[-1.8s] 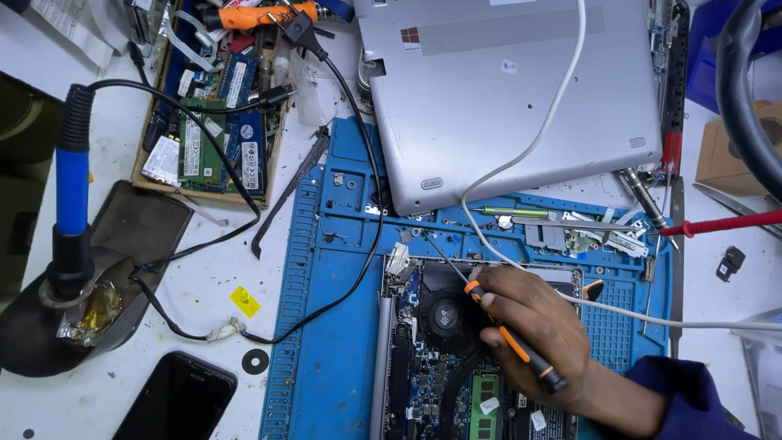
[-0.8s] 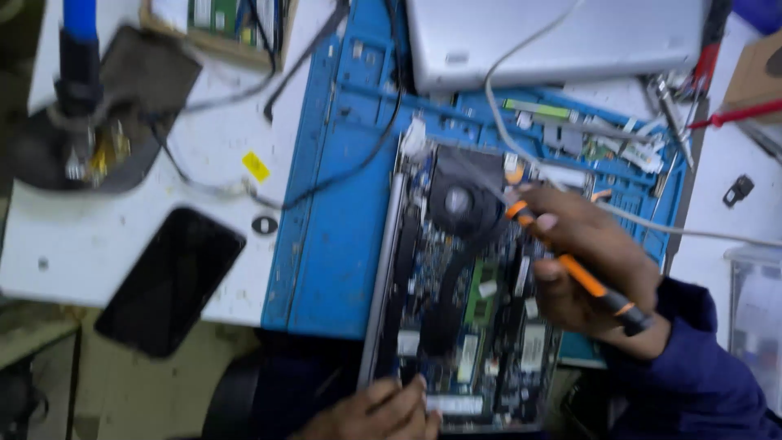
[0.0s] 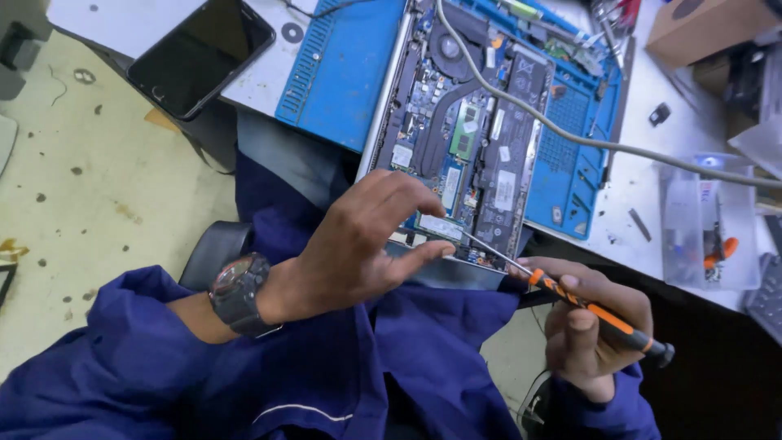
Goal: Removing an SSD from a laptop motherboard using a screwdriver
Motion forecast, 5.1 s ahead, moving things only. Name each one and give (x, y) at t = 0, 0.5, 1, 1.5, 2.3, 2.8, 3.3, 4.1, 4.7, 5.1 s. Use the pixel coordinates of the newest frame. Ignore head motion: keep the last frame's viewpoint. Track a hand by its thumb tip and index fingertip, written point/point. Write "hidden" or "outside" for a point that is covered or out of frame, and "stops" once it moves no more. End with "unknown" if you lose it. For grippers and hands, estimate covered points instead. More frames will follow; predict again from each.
orange and black screwdriver: (579, 303) (571, 288) (571, 294) (566, 297) (572, 299) (568, 299) (564, 304) (594, 282) (554, 234) (522, 211)
left hand: (453, 247)/(438, 216) (445, 248)/(431, 223) (439, 230)/(435, 228) (445, 244)/(439, 234) (445, 246)/(443, 238) (444, 249)/(442, 242) (449, 253)/(444, 243) (415, 252)/(421, 236) (407, 260)/(420, 232) (401, 256)/(419, 234)
right hand: (585, 312)/(576, 283) (576, 298)/(569, 271) (576, 308)/(566, 277) (571, 309)/(563, 283) (585, 313)/(570, 284) (561, 305)/(563, 283) (538, 309)/(554, 284) (566, 272)/(586, 267) (525, 236)/(555, 222) (509, 215)/(580, 186)

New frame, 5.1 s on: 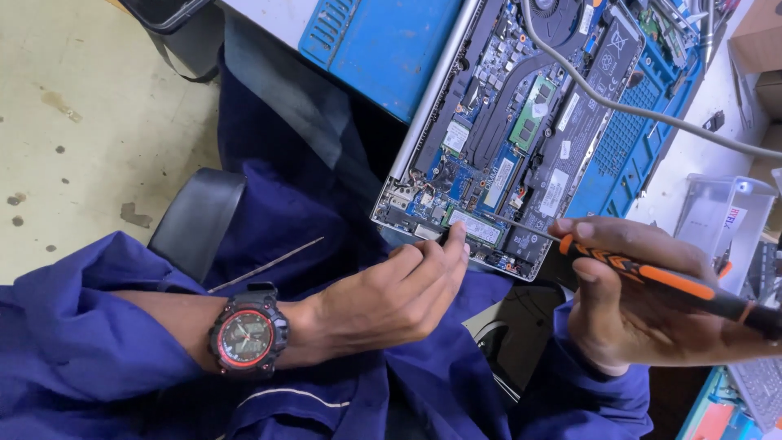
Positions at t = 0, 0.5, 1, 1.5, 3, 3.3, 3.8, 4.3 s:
orange and black screwdriver: (629, 268) (582, 256) (575, 248) (569, 241) (624, 292) (702, 331) outside (734, 371)
left hand: (441, 268)/(462, 240) (449, 278)/(459, 241) (453, 274)/(459, 243) (455, 270)/(459, 247) (441, 283)/(454, 255) (501, 301)/(487, 288) (568, 303)/(575, 297) (751, 269)/(740, 236)
right hand: (591, 253)/(758, 287) (536, 245)/(675, 275) (531, 232)/(675, 255) (522, 225)/(659, 245) (550, 263)/outside (638, 299)/(672, 291) outside unknown

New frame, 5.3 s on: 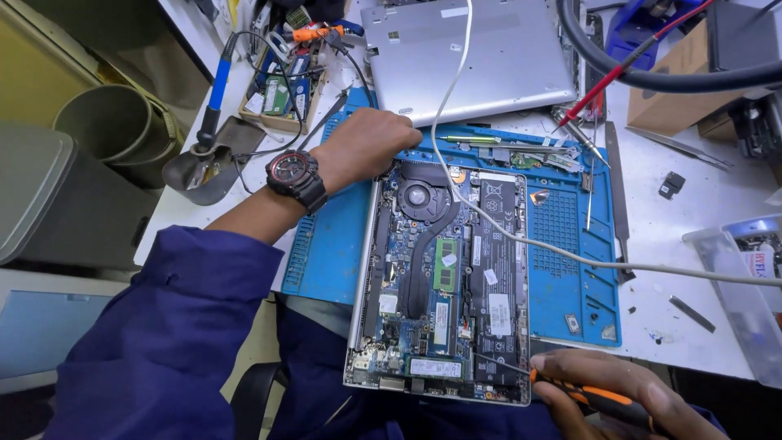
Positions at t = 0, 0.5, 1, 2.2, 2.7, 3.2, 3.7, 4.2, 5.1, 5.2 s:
orange and black screwdriver: (580, 392) (572, 373) (573, 374) outside (465, 391) (462, 394) (458, 386) outside stops
M.2 SSD with grey label: (435, 368) (435, 368) (435, 368) (435, 368) (435, 368) (424, 367) (429, 364) (442, 407) stops
left hand: (381, 135)/(390, 150) (394, 137)/(391, 148) (402, 148)/(388, 145) (386, 350)/(395, 351) (379, 355)/(371, 354) (389, 352)/(381, 351) (383, 328)/(401, 334) (429, 430)/(425, 387) stops
right hand: (625, 375)/(544, 368) (622, 346)/(546, 357) (608, 352)/(549, 355) (539, 436)/(545, 390) (433, 393)/(437, 345) (432, 384)/(437, 359) (433, 377)/(437, 354) (449, 427)/(453, 387) (451, 434)/(453, 396) (450, 434)/(455, 397)

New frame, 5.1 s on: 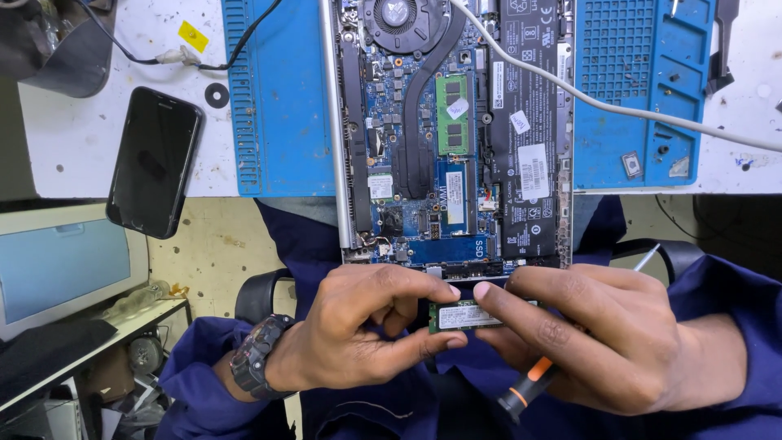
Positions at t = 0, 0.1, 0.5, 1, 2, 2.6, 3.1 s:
right hand: (489, 340)/(488, 295) (488, 340)/(490, 296) (490, 340)/(491, 295) (488, 340)/(489, 295) (496, 338)/(504, 290) stops

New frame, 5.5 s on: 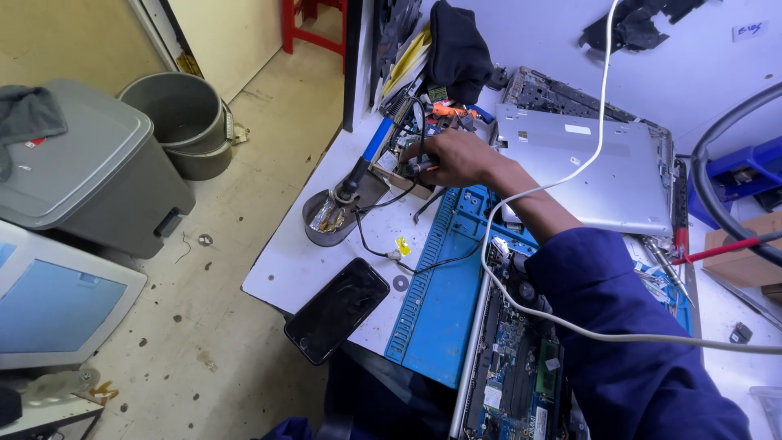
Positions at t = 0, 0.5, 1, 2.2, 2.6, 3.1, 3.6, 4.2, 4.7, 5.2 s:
orange and black screwdriver: (428, 164) (451, 152) (526, 248) outside outside outside outside outside stops
right hand: (419, 177)/(415, 167) (443, 153)/(426, 135) (504, 259)/(500, 237) outside/(533, 382) outside outside outside/(589, 433) outside/(590, 436) stops

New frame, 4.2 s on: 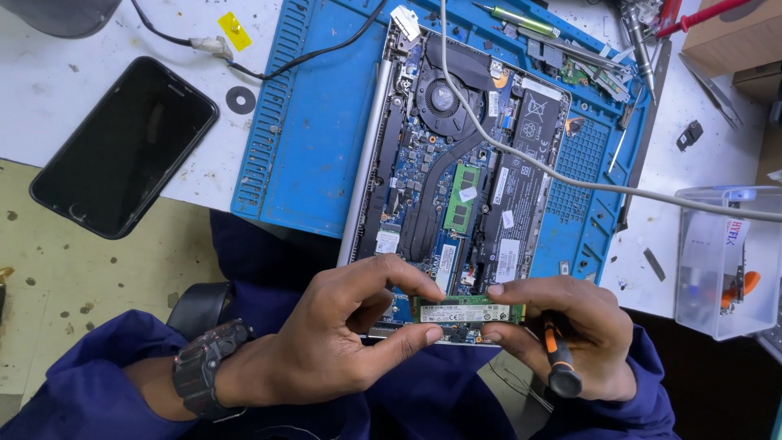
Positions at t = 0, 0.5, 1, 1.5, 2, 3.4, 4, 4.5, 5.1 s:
left hand: (438, 333)/(437, 297) (438, 332)/(437, 301) (437, 334)/(436, 299) (438, 333)/(437, 302) (437, 334)/(434, 304) (435, 334)/(434, 302) (434, 341)/(415, 301) stops

